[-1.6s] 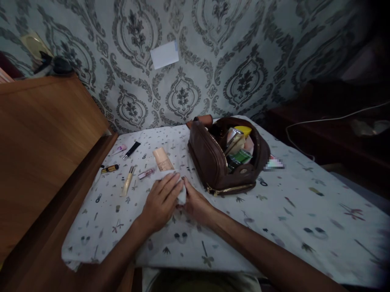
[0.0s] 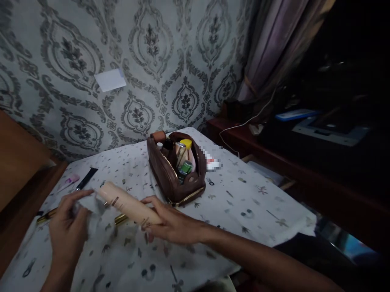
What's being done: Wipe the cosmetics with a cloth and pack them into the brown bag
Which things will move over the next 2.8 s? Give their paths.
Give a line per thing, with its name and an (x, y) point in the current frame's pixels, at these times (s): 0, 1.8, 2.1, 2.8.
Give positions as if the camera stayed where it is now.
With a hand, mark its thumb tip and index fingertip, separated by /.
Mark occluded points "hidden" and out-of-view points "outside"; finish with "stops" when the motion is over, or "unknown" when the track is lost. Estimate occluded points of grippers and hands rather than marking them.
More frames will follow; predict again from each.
peach cosmetic tube: (130, 206) (171, 152) (172, 148) (174, 153)
right hand: (146, 232)/(137, 207) (170, 147)/(168, 147) (171, 138)/(170, 142) (176, 140)/(173, 142)

